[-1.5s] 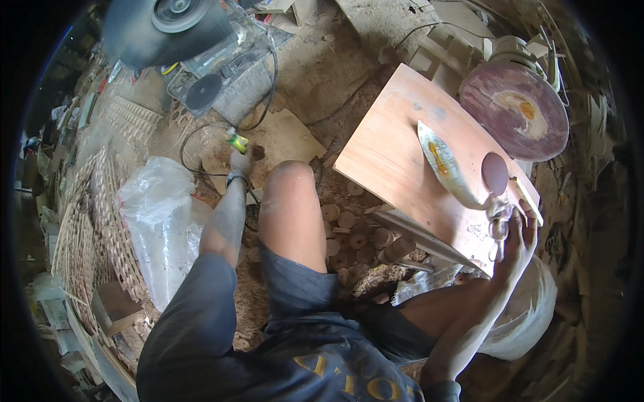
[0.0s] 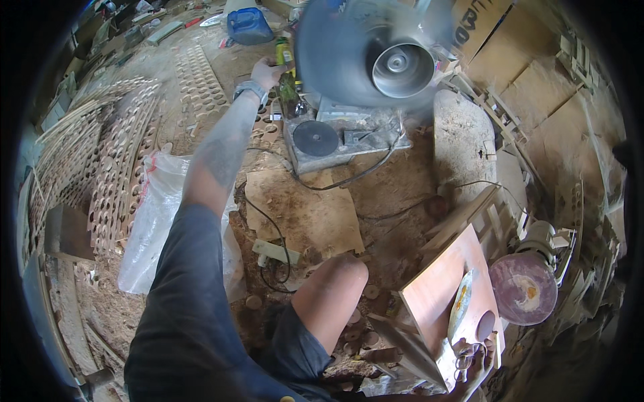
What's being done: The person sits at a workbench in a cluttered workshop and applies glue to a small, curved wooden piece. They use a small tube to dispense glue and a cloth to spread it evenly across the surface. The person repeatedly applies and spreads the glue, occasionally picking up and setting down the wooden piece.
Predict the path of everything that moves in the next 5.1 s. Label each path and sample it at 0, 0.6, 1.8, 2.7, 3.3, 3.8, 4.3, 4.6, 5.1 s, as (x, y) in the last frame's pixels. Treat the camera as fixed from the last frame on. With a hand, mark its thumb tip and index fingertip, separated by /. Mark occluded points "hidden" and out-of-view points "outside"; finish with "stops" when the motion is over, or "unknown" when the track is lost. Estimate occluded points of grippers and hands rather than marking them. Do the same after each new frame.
curved half-moon piece with yellow print: (460, 307) (460, 307) (447, 309) (430, 308) (428, 303) (428, 303) (417, 301) stops
small pinkish-white cloth: (465, 355) (469, 354) (446, 369) (426, 380) (474, 322) (461, 297) (456, 287) (455, 290) (451, 284)
left hand: (287, 63)/(278, 65) (287, 81)/(286, 80) (436, 325)/(462, 275) (406, 324)/(403, 325) (414, 309)/(409, 295) (426, 275)/(446, 255) (436, 259)/(451, 263) (427, 271)/(451, 263) (419, 283)/(451, 268)
right hand: (480, 350)/(482, 344) (487, 348)/(490, 341) (462, 359)/(470, 349) (442, 380)/(449, 373) (489, 328)/(495, 320) (473, 291)/(477, 280) (454, 292)/(460, 278) (451, 297)/(456, 277) (451, 299)/(448, 286)

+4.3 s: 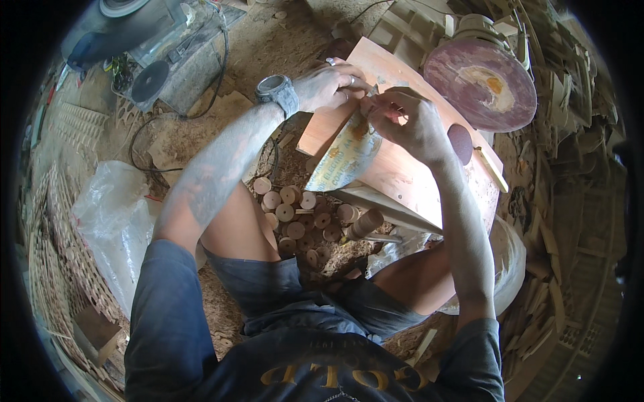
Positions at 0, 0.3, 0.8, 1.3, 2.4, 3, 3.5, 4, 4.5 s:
curved half-moon piece with yellow print: (347, 151) (347, 151) (351, 152) (354, 145) (354, 149) (354, 148) (351, 152) (338, 144) (325, 142)
small pinkish-white cloth: (380, 111) (382, 115) (374, 110) (358, 176) (394, 153) (325, 229) (415, 131) (361, 129) (359, 111)
left hand: (344, 94)/(366, 89) (339, 112)/(366, 89) (334, 129)/(369, 94) (333, 132)/(368, 93) (339, 113)/(368, 93) (338, 109)/(366, 93) (330, 103)/(333, 88) (337, 91)/(336, 85) (336, 94)/(335, 87)
right hand: (381, 118)/(378, 98) (381, 126)/(373, 100) (386, 128)/(373, 115) (386, 178)/(364, 165) (410, 161)/(393, 146) (341, 228)/(329, 220) (423, 137)/(408, 117) (368, 139)/(357, 134) (367, 120)/(355, 113)

